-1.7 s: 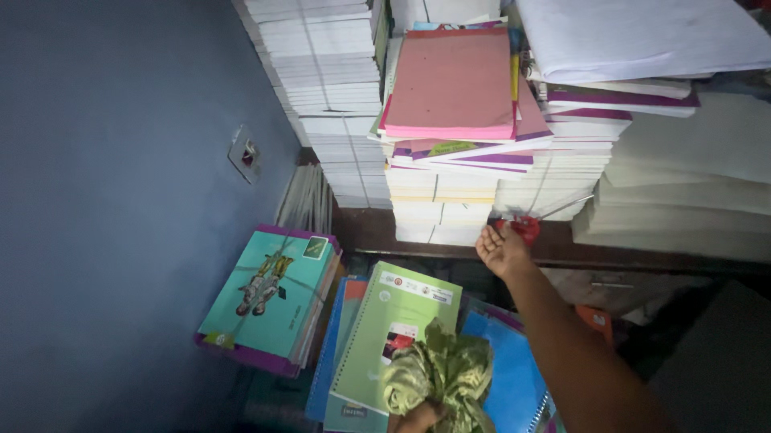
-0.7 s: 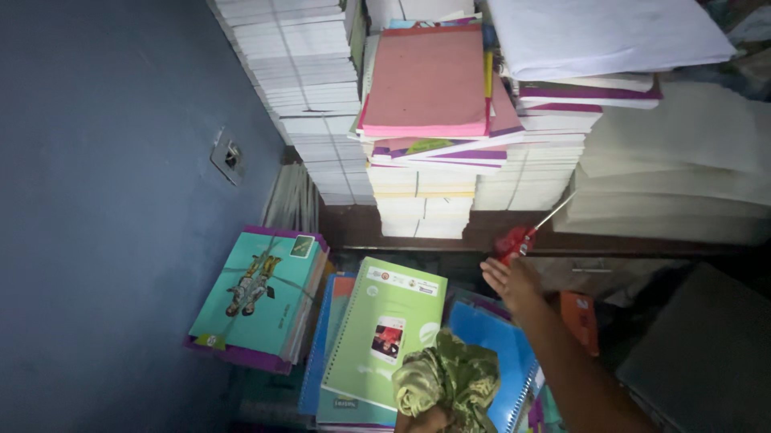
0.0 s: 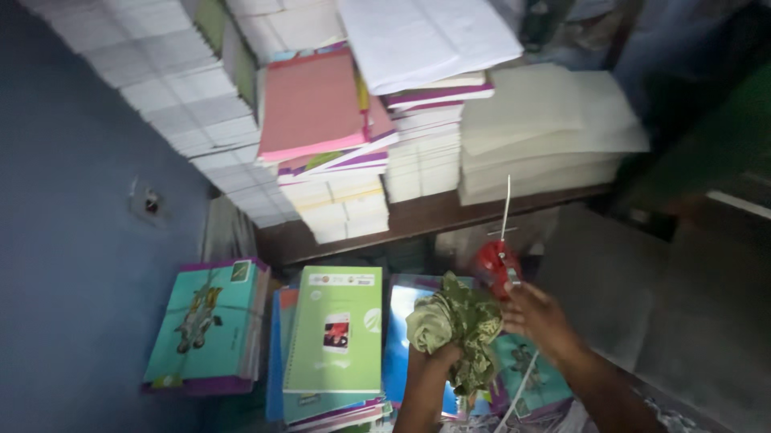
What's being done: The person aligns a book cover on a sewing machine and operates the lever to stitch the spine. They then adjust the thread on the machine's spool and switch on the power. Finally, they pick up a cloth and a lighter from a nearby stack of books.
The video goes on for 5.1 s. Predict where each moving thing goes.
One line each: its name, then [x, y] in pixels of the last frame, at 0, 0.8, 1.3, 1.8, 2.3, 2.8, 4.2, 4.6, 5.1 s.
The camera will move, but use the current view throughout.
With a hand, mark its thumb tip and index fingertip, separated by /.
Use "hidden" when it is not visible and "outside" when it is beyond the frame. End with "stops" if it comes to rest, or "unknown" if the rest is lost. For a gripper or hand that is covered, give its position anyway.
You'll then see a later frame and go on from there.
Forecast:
crumpled green patterned cloth: [455, 327] outside outside outside outside hidden hidden hidden hidden
red oil can with long spout: [498, 263] [665, 393] outside outside outside hidden hidden hidden hidden
left hand: [453, 351]/[443, 313] outside outside outside unknown
right hand: [512, 285]/[505, 287] outside outside outside unknown

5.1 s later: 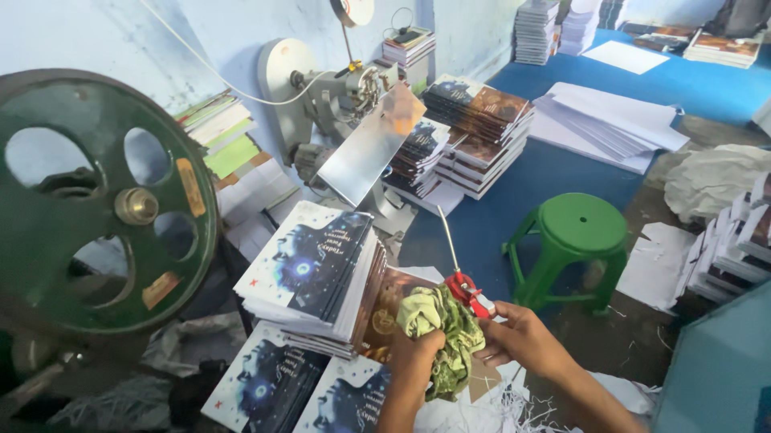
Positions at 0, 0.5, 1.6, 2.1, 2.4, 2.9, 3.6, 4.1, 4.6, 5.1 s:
crumpled green patterned cloth: [441, 331] [438, 290] [492, 217] [523, 188] [530, 172] [510, 150] [475, 115] [465, 101] [454, 80] [435, 84]
red oil can with long spout: [464, 290] [460, 260] [511, 191] [545, 166] [550, 154] [525, 137] [492, 101] [480, 82] [467, 62] [456, 60]
left hand: [439, 336]/[441, 306] [437, 293]/[433, 267] [490, 221]/[490, 213] [522, 192]/[519, 183] [530, 176]/[528, 170] [509, 151]/[505, 144] [475, 117]/[473, 112] [462, 102]/[461, 100] [453, 81]/[450, 81] [434, 85]/[430, 85]
right hand: [482, 324]/[476, 323] [476, 289]/[471, 292] [527, 207]/[529, 215] [557, 179]/[557, 190] [562, 167]/[563, 179] [535, 147]/[536, 157] [500, 108]/[501, 119] [489, 86]/[491, 97] [477, 62]/[479, 74] [465, 59]/[468, 68]

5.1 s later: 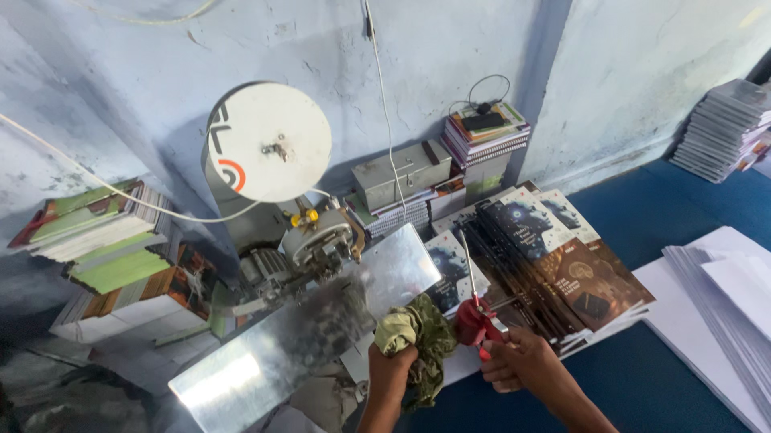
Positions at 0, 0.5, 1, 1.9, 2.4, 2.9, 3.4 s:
crumpled green patterned cloth: [418, 339] [391, 288] [404, 251] [393, 242] [390, 249] [382, 245] [381, 244]
red oil can with long spout: [475, 324] [462, 276] [450, 246] [410, 186] [388, 175] [372, 170] [372, 173]
left hand: [412, 347]/[410, 334] [400, 296]/[388, 286] [405, 259]/[394, 250] [385, 243]/[376, 237] [379, 249]/[373, 243] [381, 236]/[375, 236] [381, 237]/[376, 239]
right hand: [490, 341]/[492, 353] [475, 289]/[476, 301] [463, 256]/[465, 267] [421, 189]/[423, 198] [395, 177]/[399, 186] [378, 175]/[381, 180] [376, 178]/[379, 185]

